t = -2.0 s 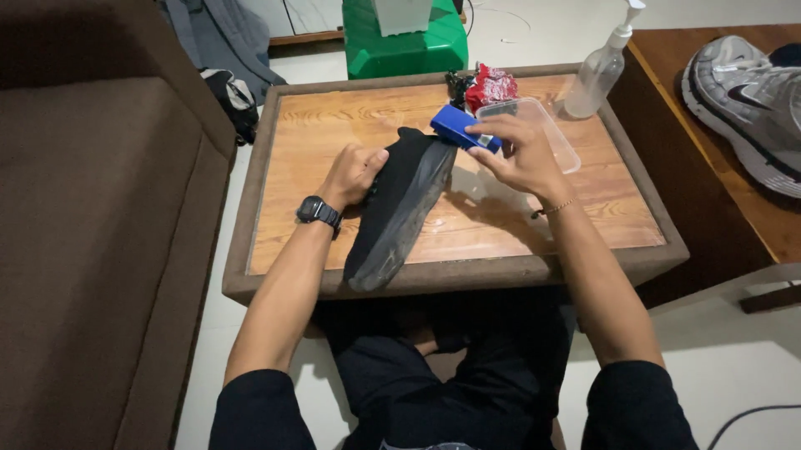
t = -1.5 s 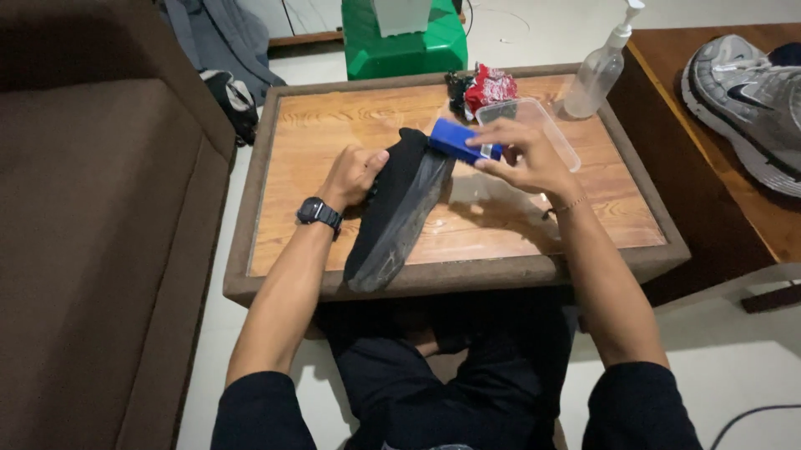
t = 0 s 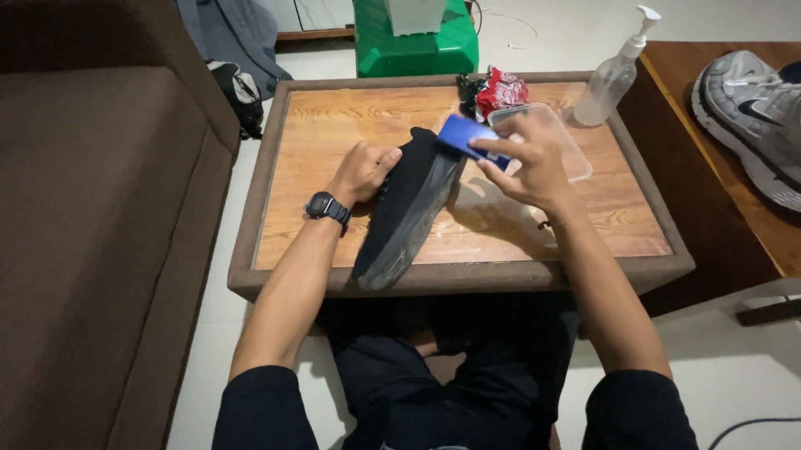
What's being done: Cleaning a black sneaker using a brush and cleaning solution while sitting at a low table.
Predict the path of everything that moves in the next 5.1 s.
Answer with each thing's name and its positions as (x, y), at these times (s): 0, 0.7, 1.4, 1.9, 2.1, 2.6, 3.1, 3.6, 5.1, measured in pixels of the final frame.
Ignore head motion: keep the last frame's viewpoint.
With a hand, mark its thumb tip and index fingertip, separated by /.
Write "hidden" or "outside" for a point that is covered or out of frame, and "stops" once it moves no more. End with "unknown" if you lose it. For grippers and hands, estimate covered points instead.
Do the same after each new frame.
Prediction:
black sneaker: (408, 207) (409, 207) (406, 205) (401, 207) (402, 207) (403, 207) (403, 205) (398, 214) (397, 219)
blue shoe brush: (474, 141) (471, 141) (467, 133) (466, 139) (470, 131) (461, 136) (448, 134) (424, 152) (428, 171)
left hand: (398, 147)/(378, 173) (397, 150)/(377, 173) (395, 149)/(376, 173) (391, 143)/(371, 173) (392, 144)/(370, 172) (393, 147)/(371, 174) (397, 145)/(374, 174) (400, 150)/(377, 174) (405, 162)/(382, 175)
right hand: (480, 162)/(476, 146) (480, 156)/(475, 136) (477, 146)/(470, 125) (482, 148)/(474, 130) (485, 144)/(478, 123) (471, 142)/(449, 118) (442, 154)/(431, 116) (415, 175)/(404, 135) (425, 197)/(405, 163)

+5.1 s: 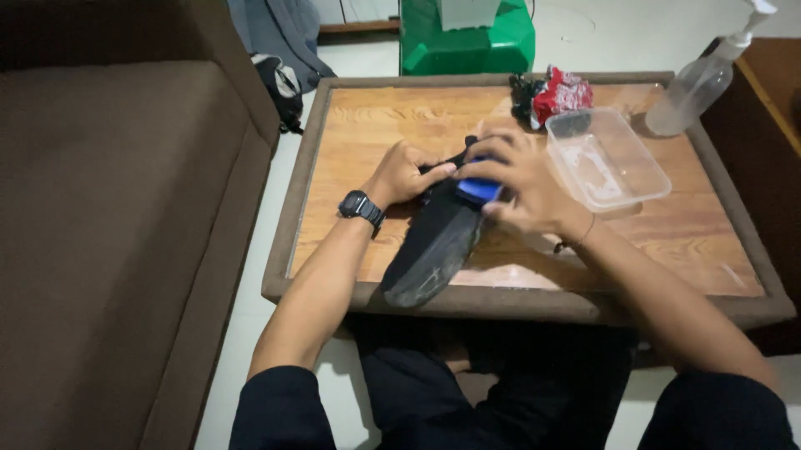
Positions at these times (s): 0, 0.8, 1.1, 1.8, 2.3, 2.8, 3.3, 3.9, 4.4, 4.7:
black sneaker: (441, 233) (449, 223) (448, 223) (444, 225) (452, 226) (449, 224) (443, 225) (447, 224) stops
blue shoe brush: (482, 185) (513, 152) (499, 155) (504, 166) (520, 145) (511, 149) (505, 165) (517, 161) (525, 148) (518, 146)
right hand: (477, 215)/(455, 174) (511, 170)/(491, 141) (511, 151)/(493, 132) (504, 185)/(485, 152) (519, 151)/(502, 130) (499, 165)/(496, 134) (498, 194)/(486, 154) (513, 177)/(497, 143) (528, 158)/(506, 137) (512, 160)/(501, 135)

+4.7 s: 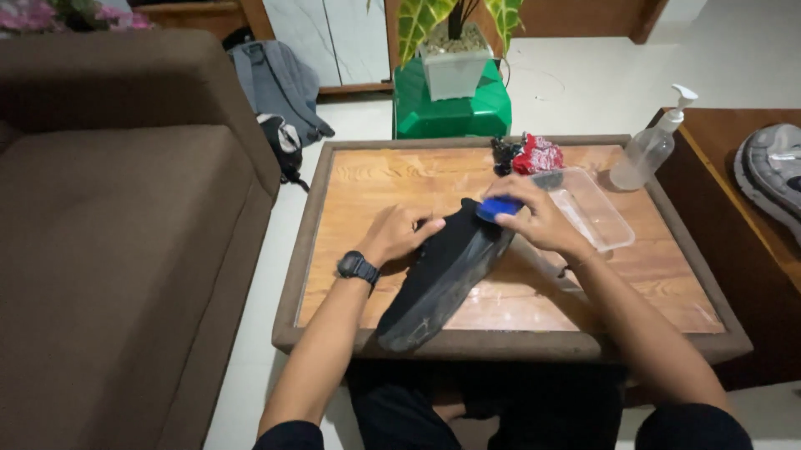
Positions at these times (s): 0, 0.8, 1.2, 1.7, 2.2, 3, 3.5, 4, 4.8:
black sneaker: (444, 275) (541, 320) stops
blue shoe brush: (501, 207) (503, 251) (519, 223) (516, 208) (514, 206) (513, 216) (510, 215) (515, 218) (519, 226)
left hand: (443, 222)/(422, 232) outside outside outside outside outside unknown
right hand: (496, 220)/(485, 198) (499, 271)/(488, 242) (513, 239)/(506, 209) (511, 220)/(506, 197) (510, 216)/(502, 199) (505, 232)/(496, 203) (504, 231)/(495, 203) (507, 235)/(497, 208) (517, 246)/(503, 218)

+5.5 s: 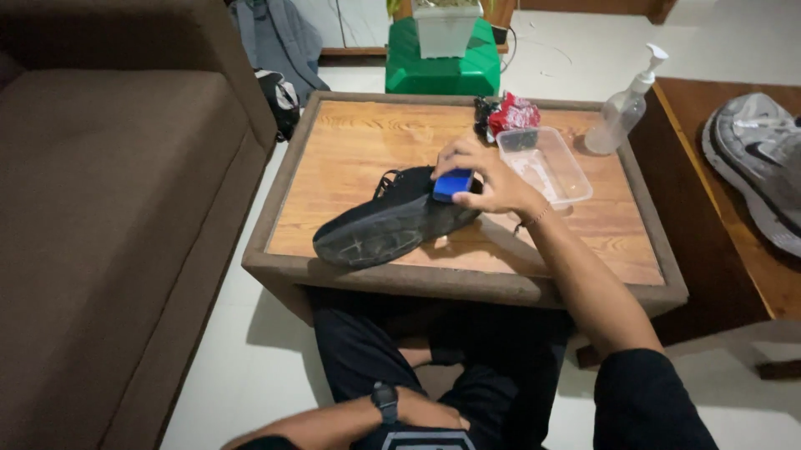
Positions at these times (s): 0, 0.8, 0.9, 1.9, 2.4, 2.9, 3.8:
blue shoe brush: (454, 184) (452, 174) (450, 181) (450, 177) (456, 183) (449, 186) (454, 165)
left hand: (456, 410)/(451, 421) (467, 413)/(465, 437) (458, 367)/(468, 416) (455, 441)/(444, 438) (428, 433)/(429, 428) (374, 242)/(372, 241) (408, 173)/(399, 177)
right hand: (452, 202)/(437, 178) (448, 193)/(438, 168) (444, 200)/(434, 174) (447, 194)/(436, 170) (456, 199)/(442, 176) (442, 203)/(435, 175) (442, 193)/(441, 154)

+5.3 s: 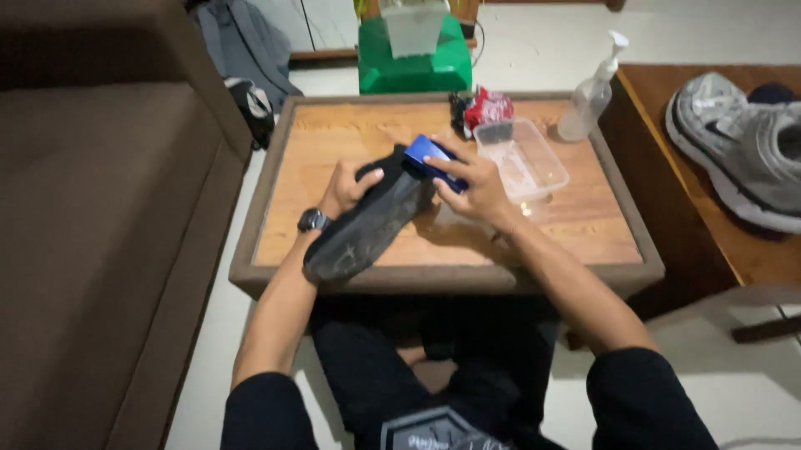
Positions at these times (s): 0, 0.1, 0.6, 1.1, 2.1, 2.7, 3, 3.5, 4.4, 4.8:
blue shoe brush: (436, 162) (436, 161) (436, 157) (438, 156) (436, 164) (444, 154) (433, 152) (417, 165) (423, 155) (430, 157)
left hand: (384, 167)/(369, 181) (385, 166)/(369, 179) (381, 159)/(365, 178) (380, 161)/(365, 177) (381, 163)/(367, 178) (383, 164)/(380, 171) (385, 166)/(374, 178) (397, 155)/(386, 180) (393, 160)/(380, 181) (392, 158)/(375, 179)
right hand: (436, 182)/(424, 163) (435, 181)/(423, 162) (432, 180)/(425, 159) (435, 177)/(427, 156) (435, 178)/(427, 156) (446, 177)/(433, 155) (439, 180)/(419, 162) (433, 164)/(401, 155) (426, 170)/(408, 160) (426, 180)/(412, 159)

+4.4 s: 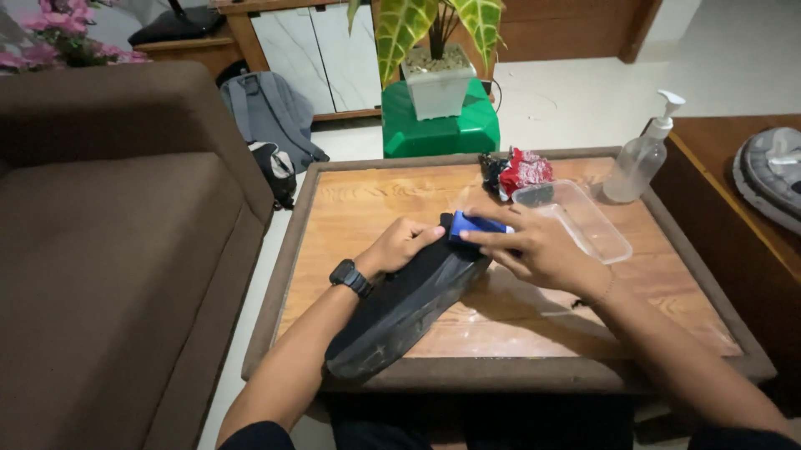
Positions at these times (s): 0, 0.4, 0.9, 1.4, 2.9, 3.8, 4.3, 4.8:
blue shoe brush: (482, 230) (491, 233) (489, 241) (495, 239) (511, 241) (500, 234) (487, 242) (490, 251)
left hand: (439, 230)/(425, 253) (437, 227)/(418, 251) (439, 225)/(419, 250) (441, 227)/(421, 251) (438, 225)/(421, 244) outside outside outside
right hand: (486, 247)/(464, 236) (486, 259)/(469, 236) (487, 260)/(468, 241) (493, 256)/(475, 237) (511, 258)/(490, 239) (502, 255)/(484, 237) (494, 264)/(476, 250) (499, 274)/(474, 260)

